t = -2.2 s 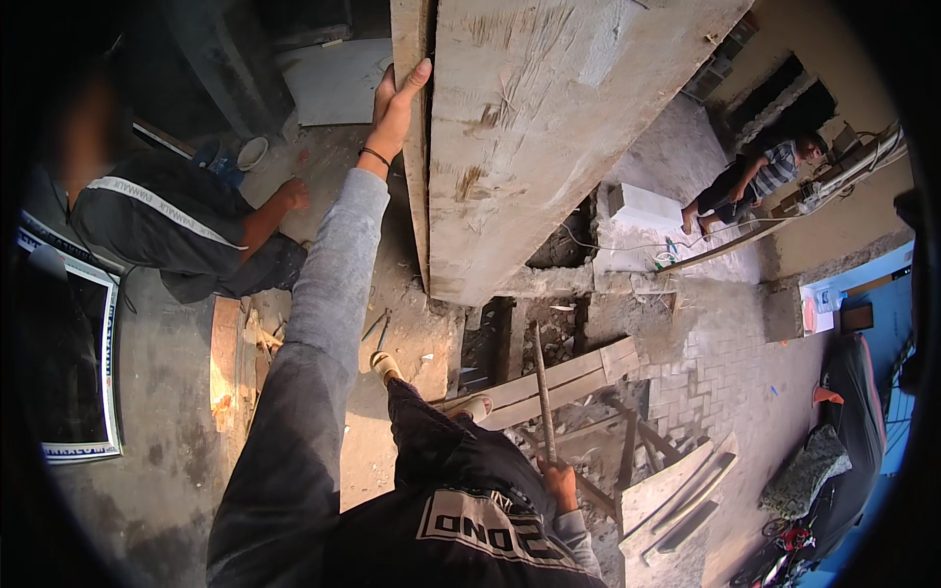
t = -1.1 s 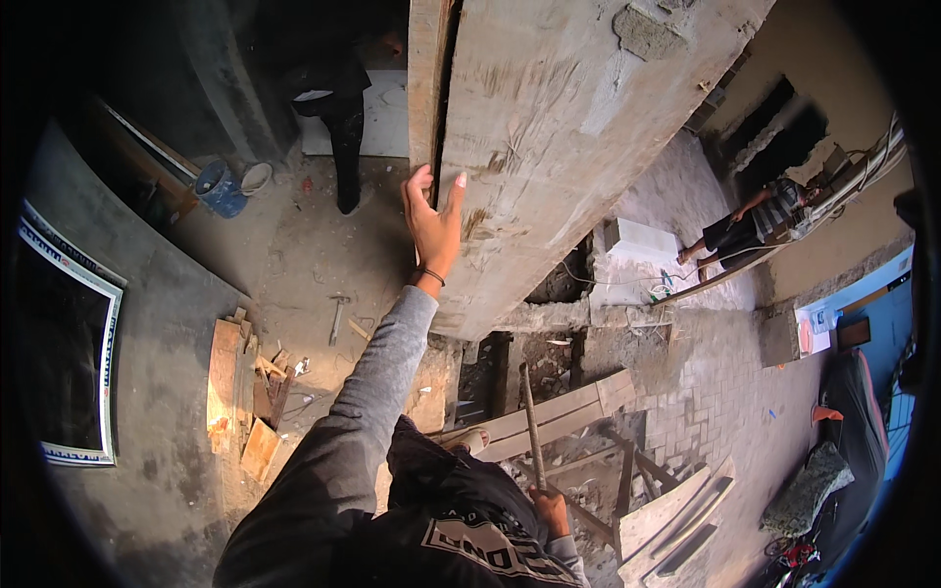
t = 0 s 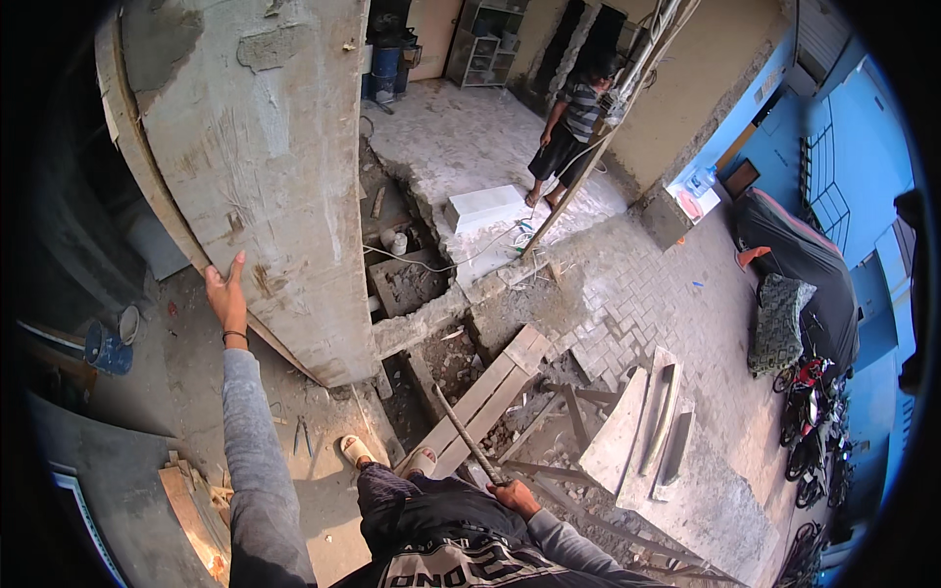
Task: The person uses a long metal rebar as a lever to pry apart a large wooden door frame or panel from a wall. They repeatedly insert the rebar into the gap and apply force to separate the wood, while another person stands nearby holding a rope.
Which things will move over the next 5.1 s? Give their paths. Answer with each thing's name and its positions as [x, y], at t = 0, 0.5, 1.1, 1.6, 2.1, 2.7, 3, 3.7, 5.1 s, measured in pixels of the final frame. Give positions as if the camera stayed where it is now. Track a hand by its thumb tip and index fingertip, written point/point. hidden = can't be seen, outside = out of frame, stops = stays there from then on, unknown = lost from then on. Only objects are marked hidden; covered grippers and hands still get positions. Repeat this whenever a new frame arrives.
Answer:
ribbed steel rebar crowbar: [473, 447] [477, 454] [450, 423] [456, 429] [447, 429] hidden hidden [441, 371] [269, 42]
left hand: [241, 255]/[228, 275] [241, 262]/[229, 270] [252, 265]/[238, 272] [200, 164]/[165, 170] [192, 140]/[181, 146] [194, 149]/[182, 153] [192, 140]/[181, 140] [194, 183]/[161, 201] [381, 275]/[400, 260]
right hand: [486, 484]/[504, 496] [480, 486]/[495, 493] [462, 444]/[473, 453] [453, 432]/[462, 438] [452, 432]/[459, 435] [451, 425]/[454, 424] [451, 425]/[454, 422] [483, 454]/[486, 458] [246, 100]/[267, 147]

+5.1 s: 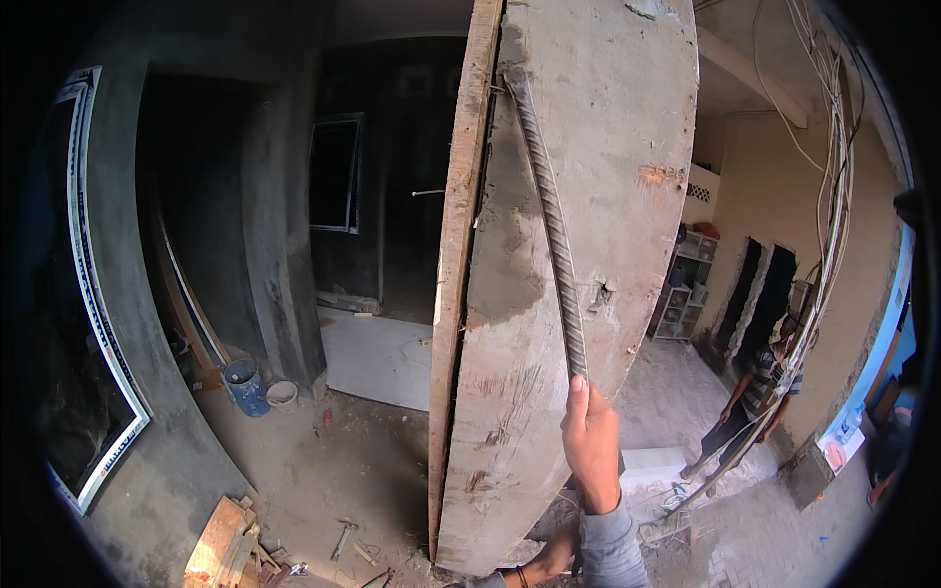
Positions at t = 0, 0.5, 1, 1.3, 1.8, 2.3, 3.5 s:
ribbed steel rebar crowbar: [570, 316] [576, 342] [570, 308] [585, 305] [602, 253] [613, 261] [694, 364]
left hand: [584, 515]/[598, 507] [595, 532]/[604, 527] [594, 492]/[607, 488] [616, 464]/[609, 472] [600, 408]/[588, 406] [581, 357]/[590, 312] [636, 575]/[622, 557]
right hand: [577, 384]/[570, 414] [592, 417]/[584, 445] [589, 376]/[584, 401] [601, 357]/[599, 386] [639, 333]/[651, 351] [648, 339]/[665, 357] [669, 482]/[645, 482]

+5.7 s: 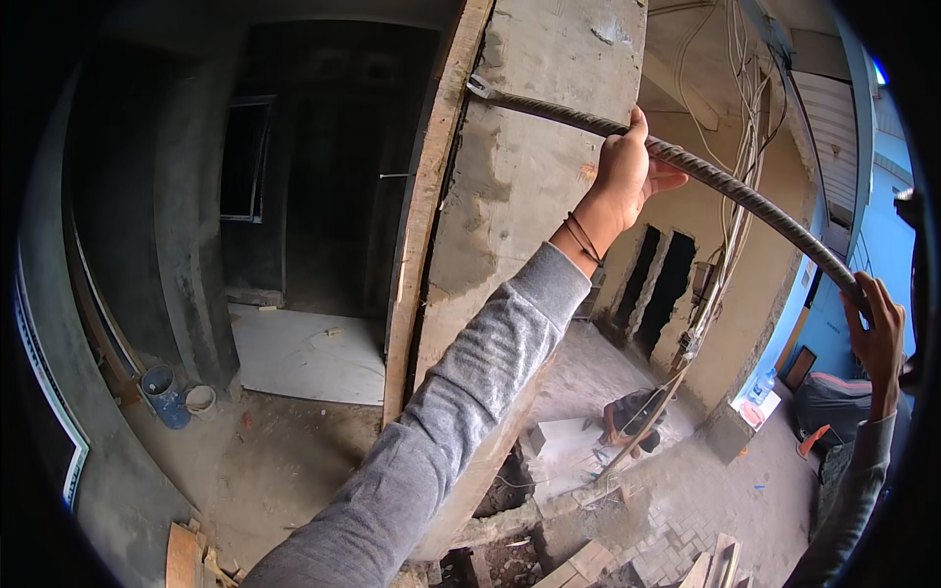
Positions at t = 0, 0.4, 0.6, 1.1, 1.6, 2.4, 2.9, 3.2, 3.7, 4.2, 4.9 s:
ribbed steel rebar crowbar: [691, 165] [663, 191] [649, 190] [586, 209] [522, 349] [518, 460] [457, 532] [376, 564] [255, 551] [232, 509] [252, 406]
left hand: [632, 104]/[662, 133] [608, 155]/[587, 202] [631, 162]/[618, 190] [597, 195]/[578, 205] [551, 330]/[538, 342] [568, 482]/[565, 513] [490, 523]/[494, 550] [392, 543]/[384, 574] [261, 517]/[257, 544] [242, 467]/[235, 489] [282, 369]/[269, 381]
right hand: [856, 298]/[863, 274] [790, 318]/[801, 303] [776, 323]/[786, 309] [664, 331]/[672, 319] [538, 492]/[542, 488] [541, 558]/[543, 560] outside outside outside [320, 540]/[324, 539] [296, 464]/[308, 471]

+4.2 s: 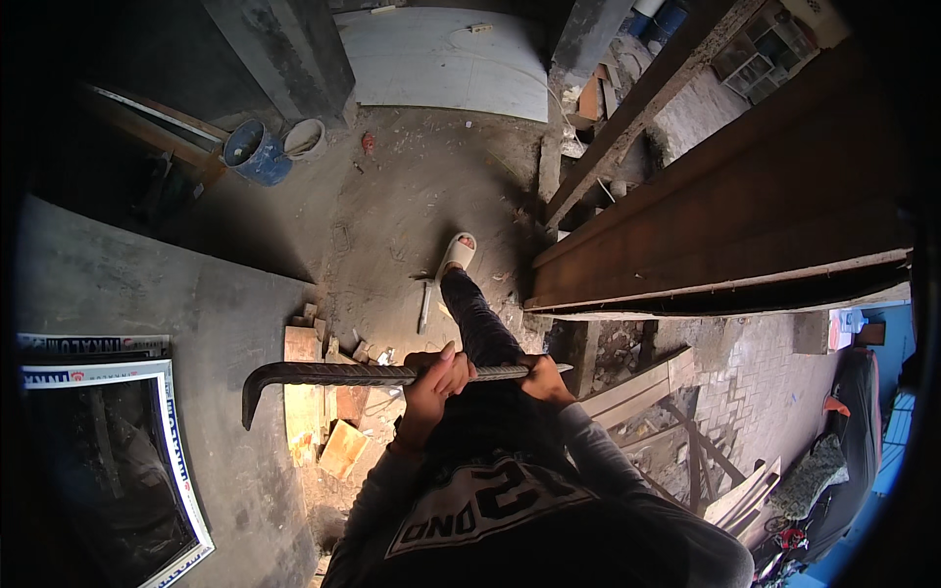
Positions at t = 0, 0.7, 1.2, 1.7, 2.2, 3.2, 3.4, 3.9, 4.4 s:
ribbed steel rebar crowbar: [404, 375] [417, 173] [411, 101] [495, 81] [533, 54] [451, 14] [464, 20] [502, 17] [480, 59]
left hand: [445, 345]/[434, 386] [483, 110]/[461, 135] [457, 60]/[433, 69] [522, 73]/[498, 80] [537, 76]/[531, 90] [483, 87]/[510, 88] [493, 83]/[521, 83] [532, 77]/[556, 80] [493, 105]/[505, 113]
right hand: [513, 374]/[515, 368] [477, 245]/[491, 250] [439, 175]/[444, 187] [476, 130]/[503, 127] [566, 19]/[559, 37] outside outside outside outside

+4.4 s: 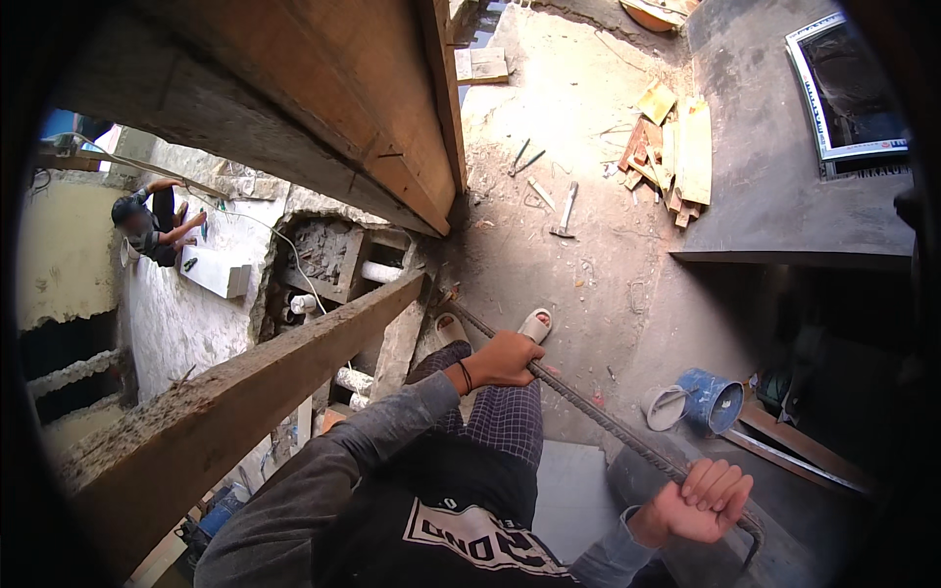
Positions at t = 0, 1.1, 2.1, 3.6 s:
ribbed steel rebar crowbar: [600, 417] [526, 293] [533, 248] [534, 279]
left hand: [543, 374]/[524, 364] [513, 284]/[499, 280] [499, 243]/[486, 241] [503, 260]/[492, 259]
right hand: [751, 492]/[719, 506] [604, 329]/[598, 340] [614, 253]/[611, 263] [621, 318]/[616, 326]

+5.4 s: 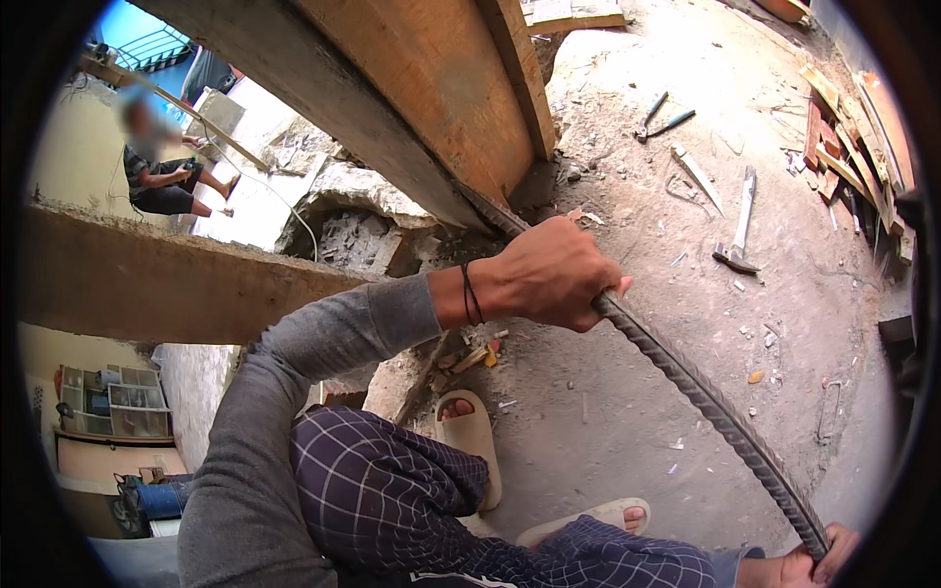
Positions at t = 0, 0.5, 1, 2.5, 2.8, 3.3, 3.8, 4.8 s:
ribbed steel rebar crowbar: [676, 370] [662, 362] [668, 360] [666, 384] [669, 405] [655, 385] [705, 354] [692, 268]
left hand: [617, 294]/[592, 297] [580, 255]/[557, 256] [592, 252]/[551, 254] [588, 275]/[574, 273] [598, 311]/[585, 309] [572, 274]/[557, 272] [595, 273]/[590, 270] [607, 251]/[575, 229]

